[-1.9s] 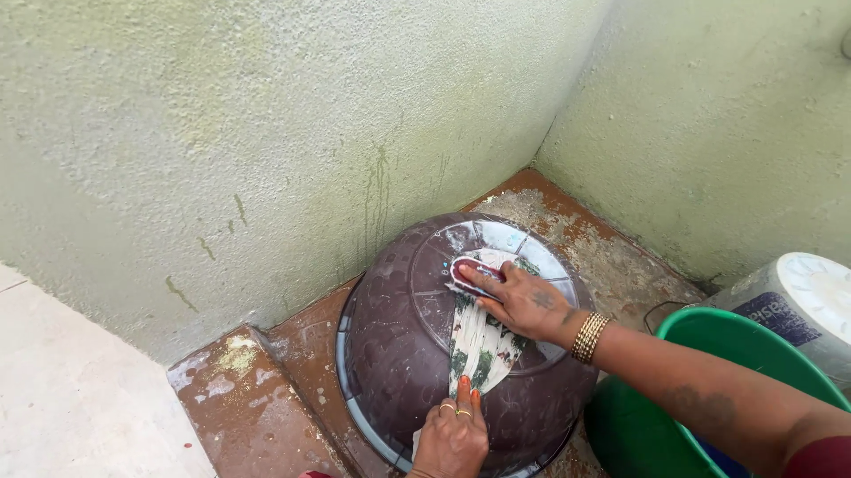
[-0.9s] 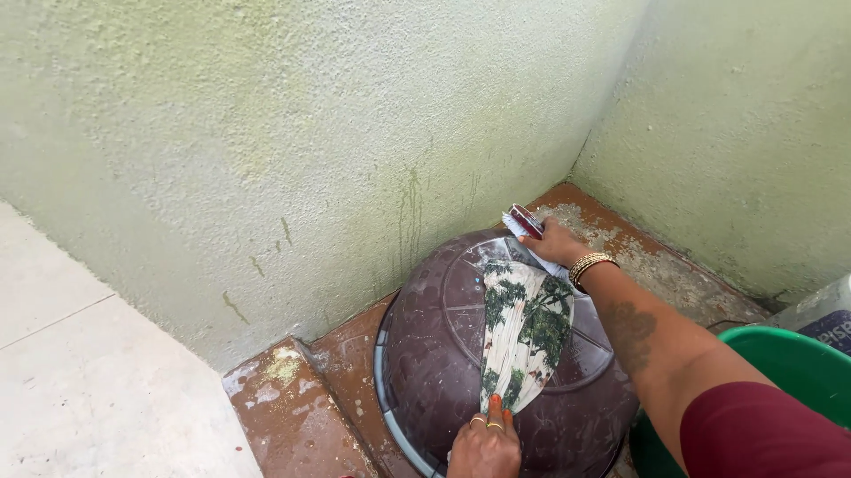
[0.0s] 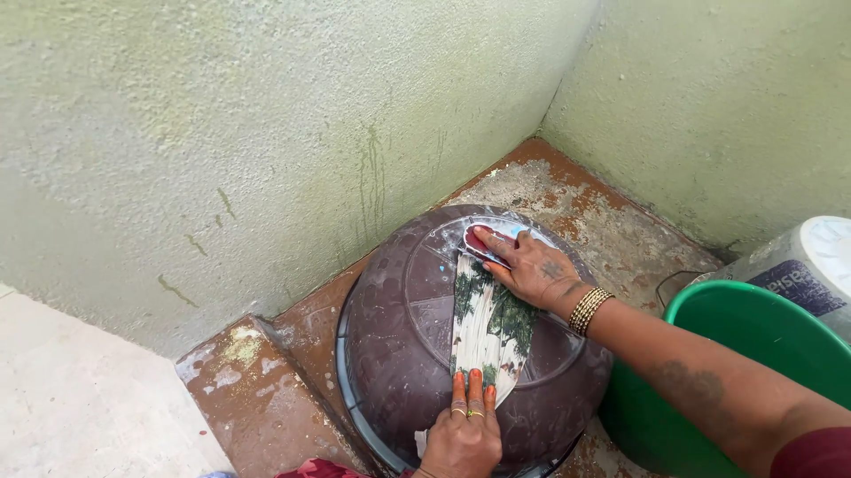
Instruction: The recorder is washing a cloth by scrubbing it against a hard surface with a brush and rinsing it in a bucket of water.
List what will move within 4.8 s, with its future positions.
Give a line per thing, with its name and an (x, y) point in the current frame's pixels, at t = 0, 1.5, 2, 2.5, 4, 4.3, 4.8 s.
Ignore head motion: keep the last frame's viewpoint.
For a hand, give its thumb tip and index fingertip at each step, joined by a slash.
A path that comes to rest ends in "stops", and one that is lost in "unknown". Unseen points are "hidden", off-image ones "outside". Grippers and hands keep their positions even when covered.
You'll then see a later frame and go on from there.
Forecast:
cream cloth with green print: (489, 332) (500, 291) (531, 249) (501, 294) (488, 315) (492, 321) (507, 313)
red scrub brush with white bristles: (497, 243) (602, 286) (595, 284) (460, 328) (528, 243) (539, 250) (544, 345)
left hand: (481, 415)/(486, 388) (479, 299)/(494, 297) (517, 233)/(517, 201) (453, 356)/(439, 359) (461, 366)/(444, 364) (456, 372)/(441, 373) (509, 351)/(519, 361)
right hand: (486, 268)/(476, 229) (630, 268)/(614, 256) (614, 272)/(605, 259) (455, 362)/(438, 309) (512, 265)/(506, 227) (524, 271)/(519, 236) (547, 327)/(522, 332)

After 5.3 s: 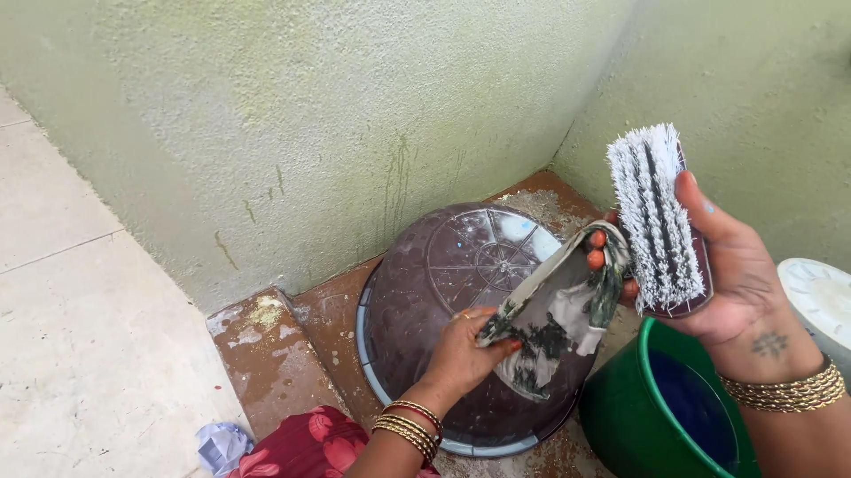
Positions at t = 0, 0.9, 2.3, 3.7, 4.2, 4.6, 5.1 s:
cream cloth with green print: (558, 308) (546, 287) (487, 317) (482, 306) (487, 273) (490, 274) (477, 297)
red scrub brush with white bristles: (660, 222) (641, 308) (549, 283) (542, 284) (465, 295) (467, 298) (509, 236)
left hand: (514, 349)/(500, 305) (546, 263)/(538, 250) (492, 372)/(450, 301) (477, 367)/(473, 322) (496, 393)/(480, 335) (497, 397)/(478, 346) (492, 392)/(479, 333)
right hand: (679, 179)/(614, 190) (643, 281)/(615, 292) (551, 236)/(559, 241) (533, 248)/(537, 245) (470, 327)/(446, 292) (471, 307)/(448, 275) (502, 256)/(491, 227)

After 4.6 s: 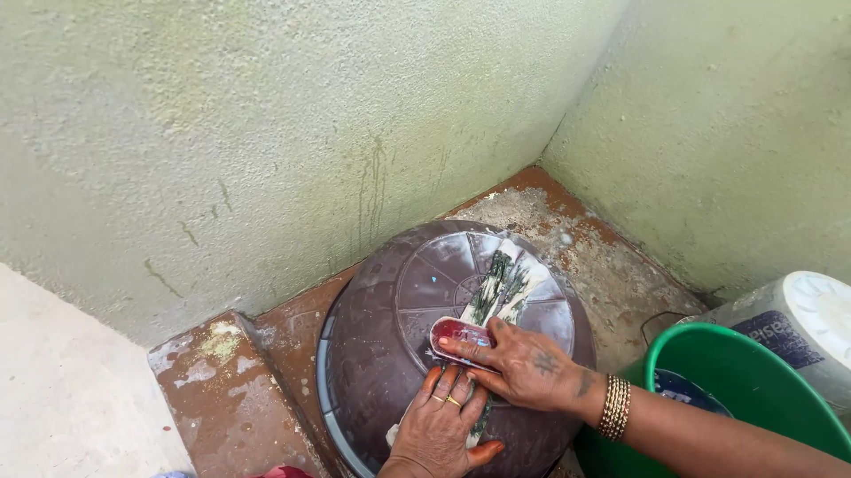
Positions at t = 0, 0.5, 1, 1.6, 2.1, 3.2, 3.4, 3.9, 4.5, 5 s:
cream cloth with green print: (492, 305) (478, 335) (486, 330) (495, 300) (479, 331) (466, 362) (461, 359) (508, 319) (511, 309) (506, 305)
red scrub brush with white bristles: (468, 343) (514, 265) (539, 240) (484, 333) (514, 273) (498, 261) (502, 251) (595, 236) (459, 349) (475, 333)
left hand: (499, 451)/(477, 386) (494, 448)/(479, 377) (497, 445)/(482, 375) (497, 447)/(483, 374) (493, 447)/(480, 375) (437, 436)/(425, 412) (429, 404)/(415, 393) (453, 394)/(486, 384) (481, 397)/(436, 341) (449, 405)/(444, 362)
right hand: (472, 352)/(448, 316) (506, 288)/(495, 254) (525, 260)/(521, 227) (487, 345)/(469, 309) (505, 298)/(491, 264) (488, 281)/(508, 243) (494, 263)/(509, 238) (585, 225)/(589, 226) (461, 383)/(449, 326) (478, 346)/(465, 305)

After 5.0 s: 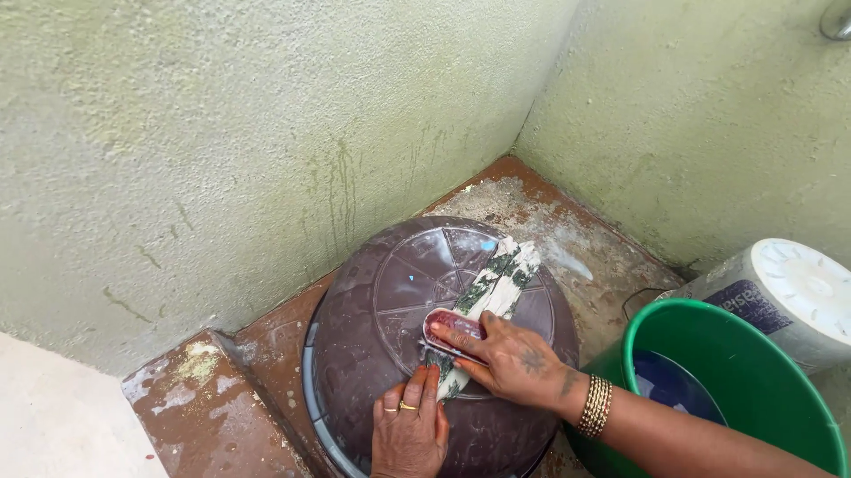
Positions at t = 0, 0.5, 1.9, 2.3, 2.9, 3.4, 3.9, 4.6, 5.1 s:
cream cloth with green print: (487, 303) (472, 335) (473, 332) (470, 335) (472, 339) (484, 324) (478, 332) (492, 322) (500, 330)
red scrub brush with white bristles: (459, 335) (514, 263) (508, 249) (504, 254) (490, 290) (531, 243) (511, 251) outside outside
left hand: (440, 410)/(431, 368) (430, 412)/(428, 372) (436, 412)/(432, 369) (433, 413)/(430, 368) (435, 406)/(433, 368) (438, 405)/(435, 365) (436, 404)/(434, 365) (432, 399)/(435, 368) (444, 368)/(454, 356)
right hand: (463, 348)/(446, 308) (501, 278)/(495, 245) (491, 267)/(487, 233) (489, 276)/(481, 240) (482, 313)/(469, 276) (517, 252)/(514, 222) (498, 268)/(489, 233) (583, 467)/(603, 435) (560, 406)/(573, 371)

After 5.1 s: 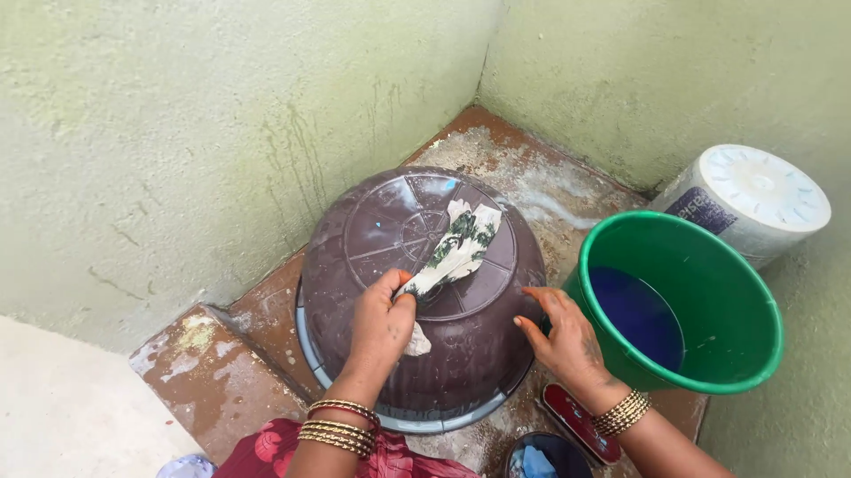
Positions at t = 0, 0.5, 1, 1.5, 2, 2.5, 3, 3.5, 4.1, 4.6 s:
cream cloth with green print: (449, 258) (405, 289) (476, 335) (526, 339) (659, 262) (597, 238) (518, 208) (482, 216) (447, 224) (451, 235)
left hand: (402, 298)/(412, 288) (315, 273)/(335, 284) (448, 289)/(471, 299) (514, 301)/(527, 321) (542, 279)/(485, 220) (454, 336)/(458, 319) (419, 294)/(417, 283) (435, 225)/(435, 239) (435, 205)/(451, 215) (443, 251)/(441, 259)
right hand: (517, 321)/(526, 289) (453, 268)/(442, 259) (481, 285)/(482, 318) (536, 297)/(528, 319) (661, 189)/(657, 212) (604, 352)/(604, 351) (534, 176)/(527, 168) (438, 248)/(441, 249) (461, 195)/(466, 222) (463, 243)/(458, 255)

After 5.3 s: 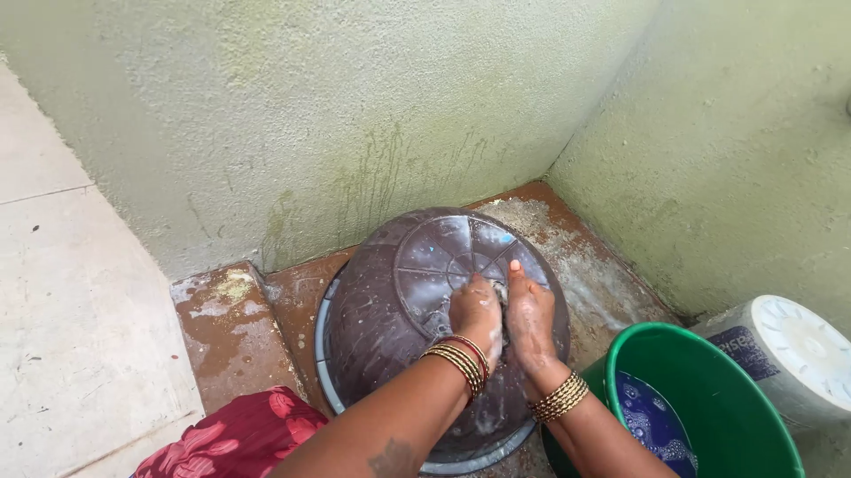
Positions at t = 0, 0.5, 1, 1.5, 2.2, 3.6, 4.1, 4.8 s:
cream cloth with green print: (500, 295) (483, 299) (490, 317) (508, 313) (490, 311) hidden (724, 160) hidden
left hand: (478, 274)/(491, 295) (486, 306)/(463, 285) (452, 264)/(484, 297) (530, 272)/(508, 292) (470, 276)/(483, 305) (460, 349)/(468, 321) (429, 353)/(440, 324) (462, 263)/(468, 267)
right hand: (518, 259)/(512, 294) (490, 277)/(493, 282) (524, 273)/(513, 307) (520, 249)/(520, 279) (506, 277)/(501, 312) (616, 428)/(610, 419) outside (477, 283)/(473, 288)

